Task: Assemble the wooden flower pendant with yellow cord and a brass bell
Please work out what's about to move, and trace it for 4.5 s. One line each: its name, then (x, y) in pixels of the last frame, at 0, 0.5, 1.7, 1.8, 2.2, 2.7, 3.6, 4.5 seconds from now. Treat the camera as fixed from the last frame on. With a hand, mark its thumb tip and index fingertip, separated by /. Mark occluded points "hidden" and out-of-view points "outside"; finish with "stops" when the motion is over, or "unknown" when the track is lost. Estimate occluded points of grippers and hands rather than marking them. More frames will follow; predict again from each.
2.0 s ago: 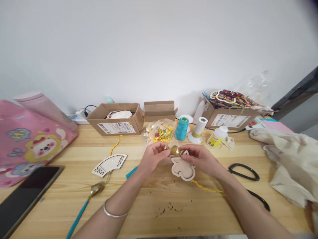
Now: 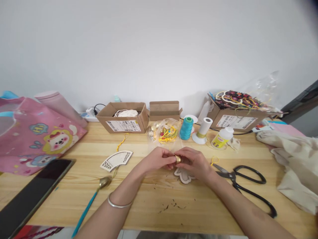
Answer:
wooden flower pendant with yellow cord: (184, 175) (183, 176) (191, 176) (191, 176) (191, 176) (191, 173) stops
left hand: (179, 161)/(177, 165) (173, 162)/(174, 167) (179, 157)/(176, 162) (179, 159)/(175, 164) (177, 161)/(174, 165) (180, 155)/(177, 163) (181, 155)/(181, 156) (183, 155)/(182, 158)
right hand: (176, 164)/(173, 155) (178, 165)/(176, 157) (180, 158)/(177, 159) (180, 158)/(177, 158) (180, 161)/(176, 159) (181, 159)/(180, 159) (183, 154)/(182, 156) (185, 155)/(181, 157)

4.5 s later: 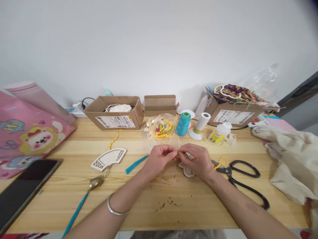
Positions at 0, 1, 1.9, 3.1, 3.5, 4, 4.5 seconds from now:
left hand: (179, 152)/(179, 155) (179, 148)/(181, 148) (179, 151)/(184, 147) (178, 150)/(178, 151) (178, 152)/(179, 153) (180, 154)/(180, 151) (179, 151)/(183, 147)
right hand: (182, 152)/(177, 154) (182, 148)/(179, 150) (178, 151)/(175, 147) (179, 150)/(176, 149) (178, 149)/(176, 152) (178, 152)/(179, 155) (181, 148)/(180, 151)

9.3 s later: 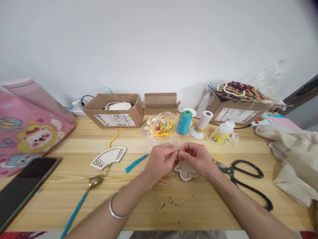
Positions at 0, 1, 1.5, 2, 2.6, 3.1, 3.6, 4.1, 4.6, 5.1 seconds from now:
wooden flower pendant with yellow cord: (186, 170) (187, 170) (187, 169) (189, 175) (189, 178) (185, 172) (185, 174) (185, 172) (186, 171) (188, 176)
brass bell: (177, 160) (177, 158) (177, 158) (177, 162) (177, 169) (177, 160) (176, 161) (176, 159) (179, 160) (181, 160)
left hand: (178, 152)/(181, 160) (178, 151)/(182, 155) (179, 150)/(182, 154) (181, 155)/(184, 160) (178, 159)/(182, 159) (179, 150)/(181, 154) (178, 152)/(182, 158) (177, 151)/(181, 154) (179, 151)/(184, 150) (179, 149)/(184, 147)
right hand: (178, 153)/(181, 154) (178, 151)/(181, 155) (181, 149)/(181, 153) (180, 154)/(179, 152) (178, 158)/(176, 156) (181, 151)/(181, 153) (177, 152)/(179, 155) (178, 152)/(179, 154) (181, 153)/(175, 146) (181, 150)/(176, 148)

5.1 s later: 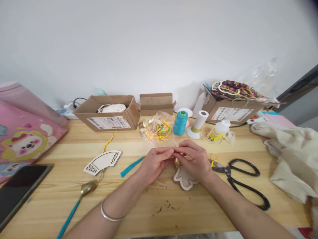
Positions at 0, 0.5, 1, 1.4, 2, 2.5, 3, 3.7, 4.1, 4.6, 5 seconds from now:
wooden flower pendant with yellow cord: (185, 179) (184, 180) (185, 178) (185, 178) (186, 181) (182, 183) (182, 182) (184, 182) (180, 174) stops
left hand: (175, 151)/(180, 149) (175, 152)/(178, 152) (175, 151)/(181, 150) (176, 151)/(181, 156) (176, 154)/(180, 156) (175, 153)/(178, 156) (176, 155)/(181, 156) (176, 153)/(181, 155) (177, 153)/(177, 152) (174, 152)/(176, 153) (174, 155)/(176, 156)
right hand: (177, 152)/(172, 150) (176, 153)/(171, 153) (175, 154)/(173, 149) (175, 156)/(175, 155) (177, 154)/(176, 154) (178, 151)/(176, 153) (178, 151)/(177, 154) (179, 149)/(178, 153) (178, 148)/(177, 150) (176, 150)/(175, 150) (176, 153)/(175, 153)

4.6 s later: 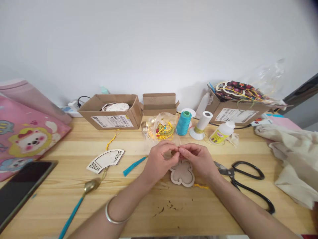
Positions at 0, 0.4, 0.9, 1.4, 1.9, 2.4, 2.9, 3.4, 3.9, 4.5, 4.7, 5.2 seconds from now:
wooden flower pendant with yellow cord: (182, 174) (182, 175) (182, 175) (179, 176) (178, 177) (180, 176) (179, 175) (183, 181) (176, 173) stops
right hand: (180, 150)/(178, 150) (179, 153)/(178, 153) (179, 151)/(178, 152) (182, 148)/(181, 151) (180, 151)/(178, 152) (182, 148)/(178, 151) (180, 151)/(180, 150) (181, 150)/(182, 152) (179, 151)/(180, 154) (179, 155)/(183, 157) (178, 155)/(181, 157) (178, 153)/(179, 152)

